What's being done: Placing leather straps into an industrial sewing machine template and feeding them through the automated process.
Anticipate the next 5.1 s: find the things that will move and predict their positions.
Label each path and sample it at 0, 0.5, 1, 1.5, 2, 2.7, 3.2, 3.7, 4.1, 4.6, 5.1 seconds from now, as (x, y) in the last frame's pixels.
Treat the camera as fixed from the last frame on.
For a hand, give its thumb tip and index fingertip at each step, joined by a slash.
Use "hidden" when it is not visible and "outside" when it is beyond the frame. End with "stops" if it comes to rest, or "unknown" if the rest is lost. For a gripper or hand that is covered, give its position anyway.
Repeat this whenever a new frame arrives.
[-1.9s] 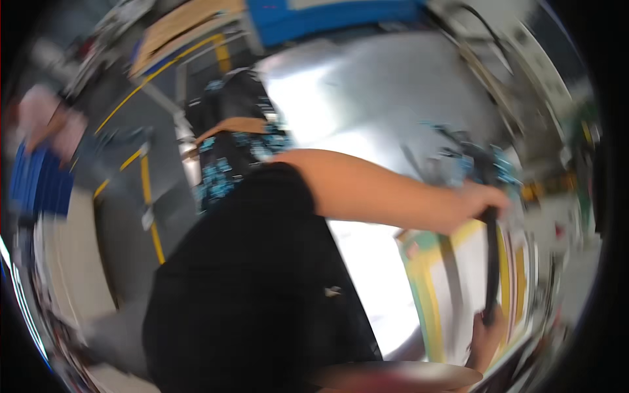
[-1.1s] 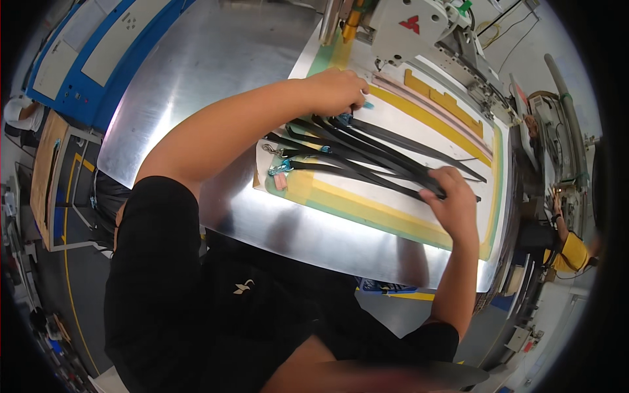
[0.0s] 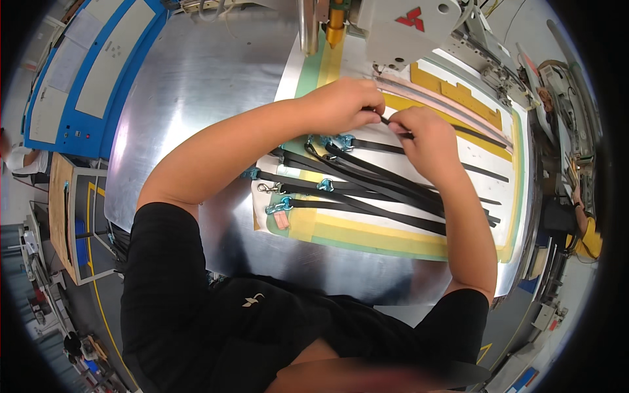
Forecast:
black strap with blue clasp: (442, 128) (439, 105) (431, 102) (426, 103) (434, 110) (438, 107) (429, 98) (431, 98) (433, 97) (433, 98) (440, 87)
small black thread snips: (405, 136) (408, 105) (416, 107) hidden hidden (423, 109) (416, 99) (416, 99) (415, 100) (414, 101) hidden
left hand: (375, 122)/(376, 112) (372, 99)/(374, 87) (366, 91)/(374, 82) (374, 91)/(377, 84) (378, 90)/(381, 98) (376, 102)/(380, 94) (359, 88)/(372, 82) (357, 85)/(372, 79) (360, 88)/(372, 84) (358, 88)/(379, 82) (365, 90)/(382, 82)
right hand: (397, 131)/(397, 124) (404, 105)/(405, 98) (413, 101)/(408, 92) (410, 104)/(410, 98) (411, 116)/(415, 110) (411, 108)/(413, 96) (418, 99)/(401, 88) (417, 97)/(399, 86) (417, 97)/(397, 86) (418, 95)/(396, 86) (392, 78)/(397, 64)

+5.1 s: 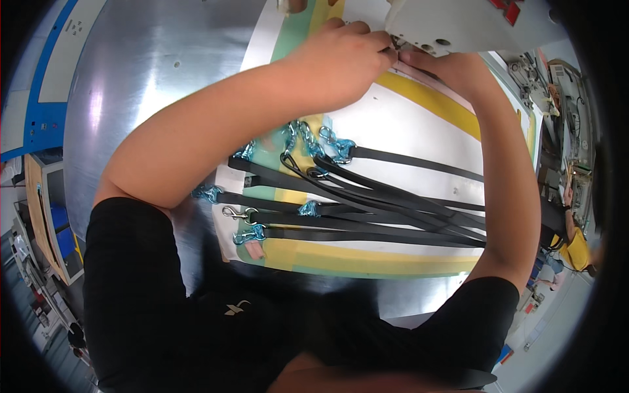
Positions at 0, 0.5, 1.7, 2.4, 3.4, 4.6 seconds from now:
black strap with blue clasp: (467, 79) (454, 82) (454, 89) (465, 94) (455, 88) (461, 97)
small black thread snips: hidden hidden hidden (458, 59) (453, 90) (421, 89)
left hand: (363, 63)/(387, 55) (364, 60)/(389, 47) (343, 55)/(382, 45) (353, 69)/(379, 54) (365, 78)/(385, 59) (371, 79)/(378, 50)
right hand: (402, 51)/(410, 33) (455, 82)/(474, 77) (527, 152)/(529, 156) (430, 61)/(431, 59) (433, 81)/(434, 76) (419, 85)/(417, 78)

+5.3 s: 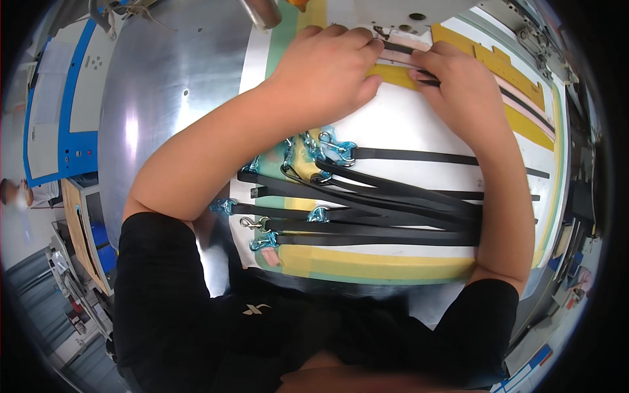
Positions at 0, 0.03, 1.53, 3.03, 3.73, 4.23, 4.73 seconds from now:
black strap with blue clasp: (467, 75) (467, 73) (476, 74) (466, 68) (455, 63) (442, 61) (414, 50)
small black thread snips: (429, 80) (429, 80) (436, 70) (477, 90) (473, 89) (477, 96) (497, 104)
left hand: (371, 77)/(373, 45) (372, 76)/(373, 45) (381, 68)/(379, 50) (420, 87)/(413, 50) (435, 94)/(426, 59) (445, 105)/(434, 67) (456, 109)/(444, 66)
right hand: (423, 74)/(420, 65) (423, 74)/(420, 65) (448, 76)/(430, 57) (486, 96)/(473, 78) (484, 102)/(472, 80) (489, 104)/(475, 86) (505, 114)/(493, 91)

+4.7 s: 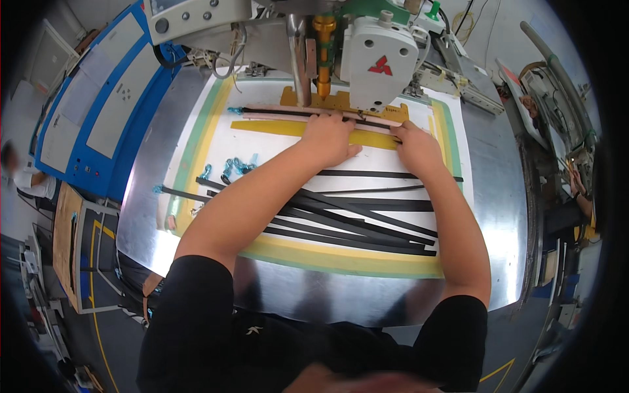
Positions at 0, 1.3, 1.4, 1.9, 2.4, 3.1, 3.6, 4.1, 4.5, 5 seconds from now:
bundle of black straps with blue clasps: (319, 214) (319, 214) (319, 214) (319, 214) (319, 214) (319, 214) (319, 214) (319, 214) (334, 211) (373, 209)
black strap with blue clasp: (329, 117) (311, 109) (310, 109) (311, 110) (312, 109) (324, 112) (342, 112) (342, 119) (351, 118) (425, 139)
black strap with blue clasp: (265, 221) (265, 221) (265, 221) (265, 221) (265, 221) (265, 221) (265, 221) (265, 221) (265, 221) (232, 204)
small black thread snips: (398, 140) (404, 136) (402, 135) (399, 138) (404, 144) (414, 143) (428, 138) (439, 132) hidden hidden
left hand: (358, 148)/(351, 124) (370, 149)/(359, 123) (371, 149)/(360, 123) (380, 152)/(371, 123) (387, 151)/(379, 121) (261, 126)/(247, 108) (261, 129)/(258, 106) (264, 128)/(260, 106) (279, 128)/(276, 105) (210, 198)/(205, 189)
right hand: (404, 145)/(394, 133) (407, 140)/(399, 129) (405, 139)/(396, 128) (406, 139)/(395, 128) (404, 146)/(394, 128) (418, 147)/(408, 130) (428, 143)/(427, 130) (434, 136)/(437, 123) (380, 235)/(373, 182) (410, 245)/(413, 196)

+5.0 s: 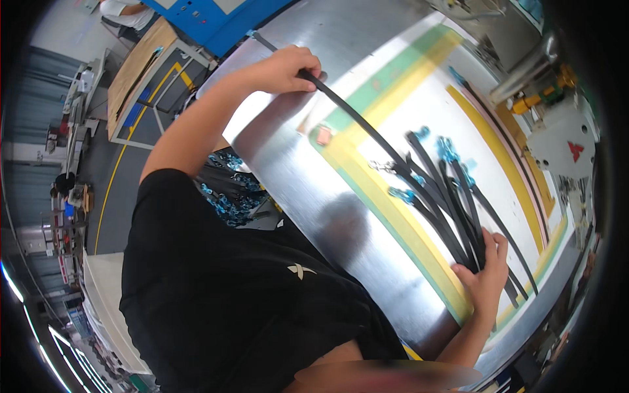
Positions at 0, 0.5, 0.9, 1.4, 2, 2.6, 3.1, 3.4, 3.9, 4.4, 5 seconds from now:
bundle of black straps with blue clasps: (452, 211) (481, 247) (469, 220) (490, 262) (484, 262) stops
black strap with blue clasp: (514, 159) (514, 159) (514, 159) (514, 159) (536, 197) (534, 187) stops
black strap with blue clasp: (339, 103) (397, 15) (477, 150) (496, 249) (476, 254) stops
small black thread snips: hidden hidden hidden hidden (526, 190) (518, 182) stops
left hand: (310, 87)/(312, 76) (373, 26)/(366, 18) (511, 219)/(512, 201) (473, 219)/(478, 201) (488, 167)/(499, 144) (492, 160)/(502, 140) (491, 162)/(499, 140) (490, 160)/(500, 138) (492, 162)/(502, 138) (492, 162)/(503, 138) (495, 166)/(501, 138)
right hand: (451, 270)/(486, 231) (492, 257)/(517, 241) (527, 247)/(534, 231) (516, 286)/(521, 279) (520, 187)/(524, 178) (515, 177)/(518, 166) (514, 181)/(515, 166) stops

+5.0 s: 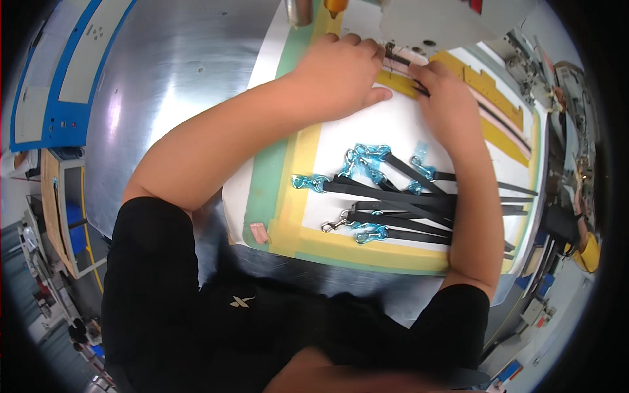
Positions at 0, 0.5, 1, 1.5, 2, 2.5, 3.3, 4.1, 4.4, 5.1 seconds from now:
black strap with blue clasp: (457, 92) (463, 100) (466, 98) (463, 97) (461, 92) (460, 91) (449, 90) (442, 80) (440, 79) (423, 69)
small black thread snips: (422, 89) (456, 104) (438, 95) (458, 106) (441, 98) (456, 105) (452, 108) (467, 111) (474, 116) (492, 120)
left hand: (383, 91)/(373, 50) (383, 94)/(379, 51) (385, 89)/(382, 57) (390, 96)/(382, 59) (403, 104)/(394, 58) (409, 102)/(400, 62) (418, 110)/(419, 74) (441, 116)/(434, 79) (445, 118)/(436, 80) (460, 131)/(448, 90)
right hand: (427, 91)/(414, 70) (462, 108)/(445, 84) (451, 101)/(434, 77) (468, 112)/(454, 92) (453, 105)/(441, 88) (465, 115)/(455, 94) (463, 116)/(450, 96) (477, 117)/(464, 98) (484, 121)/(471, 102) (496, 126)/(485, 109)

